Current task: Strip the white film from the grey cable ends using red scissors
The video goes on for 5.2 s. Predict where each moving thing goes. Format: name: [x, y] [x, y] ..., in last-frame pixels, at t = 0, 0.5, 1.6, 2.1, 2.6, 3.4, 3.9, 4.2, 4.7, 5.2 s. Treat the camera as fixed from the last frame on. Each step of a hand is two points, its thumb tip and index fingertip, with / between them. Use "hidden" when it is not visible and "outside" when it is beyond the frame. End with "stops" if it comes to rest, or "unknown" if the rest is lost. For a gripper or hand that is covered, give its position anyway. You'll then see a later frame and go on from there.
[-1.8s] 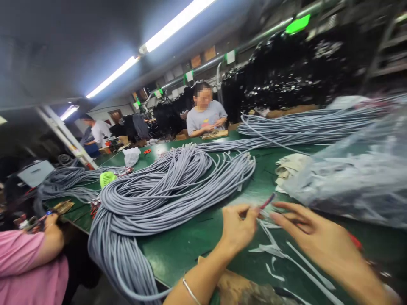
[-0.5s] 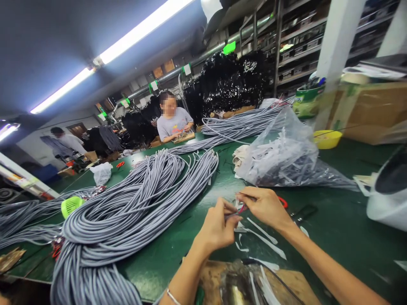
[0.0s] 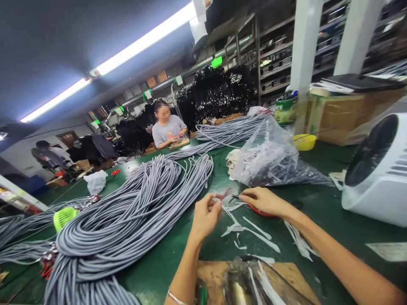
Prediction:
red-handled scissors: [254, 208] [251, 203] [257, 188] [251, 205] [254, 209] [252, 196] [248, 201] [247, 206] [253, 208] [240, 216]
grey cable: [218, 197] [216, 204] [230, 216] [222, 215] [225, 218] [225, 208] [225, 202] [220, 209] [205, 196] [218, 206]
left hand: [225, 201]/[223, 201] [223, 201]/[219, 204] [239, 226]/[233, 233] [221, 227]/[224, 233] [228, 226]/[232, 236] [223, 196]/[220, 211] [223, 197]/[220, 199] [224, 195]/[225, 206] [214, 195]/[207, 199] [216, 210]/[223, 221]
right hand: [234, 197]/[246, 207] [253, 199]/[256, 202] [234, 206]/[241, 205] [236, 210]/[246, 214] [236, 212]/[256, 220] [230, 202]/[239, 205] [230, 203]/[237, 206] [229, 204]/[236, 208] [234, 202]/[245, 207] [226, 214]/[233, 220]

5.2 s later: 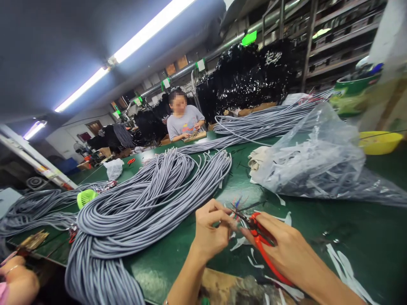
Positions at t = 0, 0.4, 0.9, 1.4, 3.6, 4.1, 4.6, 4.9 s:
red-handled scissors: [261, 236] [259, 237] [278, 218] [292, 220] stops
grey cable: [231, 213] [232, 216] [190, 254] hidden hidden hidden hidden hidden
grey cable: hidden hidden hidden hidden [185, 280] [190, 261] [196, 234] [229, 225]
left hand: [228, 218]/[237, 233] [241, 217]/[225, 216] [201, 264]/[194, 257] [171, 254]/[176, 254] [142, 298]/[123, 285] outside/[142, 276] [191, 246]/[207, 236] [212, 233]/[220, 236]
right hand: [241, 226]/[249, 232] [247, 227]/[253, 239] [273, 211]/[284, 227] unknown

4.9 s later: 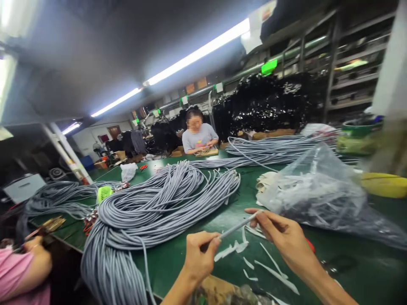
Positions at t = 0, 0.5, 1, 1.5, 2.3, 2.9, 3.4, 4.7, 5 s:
grey cable: [233, 230] [255, 217] [247, 218] [255, 223] [243, 214] [251, 219] [247, 220] [237, 218] [242, 222]
left hand: [217, 235]/[224, 241] [249, 218]/[258, 223] [242, 220]/[252, 228] [249, 223]/[259, 230] [239, 216]/[247, 217] [247, 221]/[257, 225] [240, 220]/[250, 226] [232, 218]/[239, 220] [237, 224]/[243, 223]
right hand: [253, 210]/[247, 222] [259, 204]/[262, 212] [245, 213]/[253, 223] [258, 213]/[259, 218] [252, 217]/[240, 221] [253, 219]/[246, 228] [249, 219]/[244, 226] [245, 220]/[244, 226] [244, 218]/[245, 233]

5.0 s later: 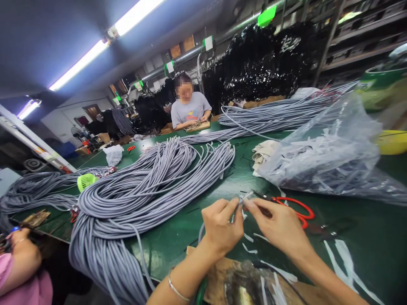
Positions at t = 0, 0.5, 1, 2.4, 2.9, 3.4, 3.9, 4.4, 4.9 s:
grey cable: [242, 201] [234, 195] [239, 197] [241, 210] [243, 207] [241, 202] [237, 209] [238, 203] [241, 201]
left hand: [236, 205]/[242, 201] [228, 195]/[237, 203] [232, 199]/[239, 213] [257, 207]/[255, 221] [255, 209]/[252, 204] [242, 202]/[243, 212] [238, 194]/[236, 199] [240, 196]/[236, 208] [243, 205]/[246, 204]
right hand: [246, 198]/[244, 212] [251, 198]/[248, 202] [250, 197]/[247, 201] [254, 192]/[247, 194] [250, 196]/[244, 200] [248, 196]/[241, 201] [250, 196]/[247, 205] [244, 198]/[241, 206] [247, 200]/[245, 208]

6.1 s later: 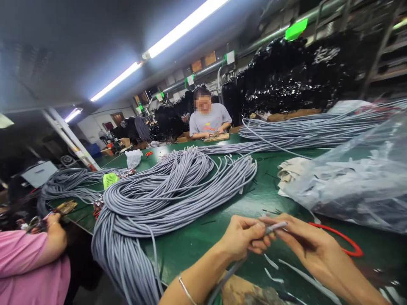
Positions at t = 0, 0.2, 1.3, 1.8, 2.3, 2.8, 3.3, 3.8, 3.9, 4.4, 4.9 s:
grey cable: [270, 229] [268, 226] [269, 224] [271, 225] [268, 223] [271, 227] [253, 213] [266, 221] [280, 242] [273, 232] [278, 238]
left hand: [268, 224]/[267, 238] [265, 223]/[255, 218] [271, 219]/[276, 236] [269, 222]/[275, 232] [262, 219]/[272, 229] [269, 226]/[275, 239] [252, 214]/[260, 223] [264, 225]/[268, 234] [275, 240]/[277, 249] [266, 231]/[277, 236] [280, 234]/[274, 254]
right hand: [272, 229]/[262, 229] [269, 226]/[263, 229] [277, 214]/[272, 222] [273, 219]/[280, 242] [271, 215]/[280, 242] [280, 220]/[273, 231] [280, 213]/[277, 229] [276, 216]/[277, 240] [298, 210]/[298, 234] [279, 218]/[289, 243] [282, 229]/[282, 245]

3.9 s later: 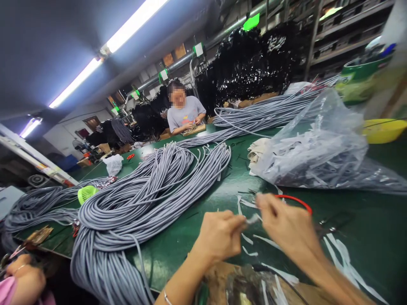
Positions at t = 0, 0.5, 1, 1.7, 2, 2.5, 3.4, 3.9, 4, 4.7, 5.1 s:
red-handled scissors: [293, 201] [293, 201] [293, 201] [293, 201] [293, 201] [272, 207] [258, 216] [260, 216] [259, 216] [259, 214] [252, 216]
grey cable: [249, 222] [242, 215] [243, 221] [235, 207] [225, 199] [214, 205] [218, 206] [231, 206] [231, 205] [233, 205] [219, 204]
left hand: [244, 221]/[248, 228] [237, 215]/[247, 216] [243, 218]/[244, 235] [234, 206]/[239, 222] [230, 195]/[230, 204] [221, 204]/[219, 194] [223, 203]/[227, 201] [245, 208]/[242, 200] [241, 205]/[241, 201] [239, 205]/[236, 207] [225, 204]/[219, 204]
right hand: [257, 191]/[261, 212] [244, 202]/[255, 221] [243, 213]/[248, 226] [248, 207]/[254, 225] [240, 216]/[244, 229] [282, 205]/[276, 211] [234, 205]/[258, 221] [238, 204]/[249, 209] [237, 204]/[249, 209] [236, 202]/[250, 207] [233, 206]/[247, 214]

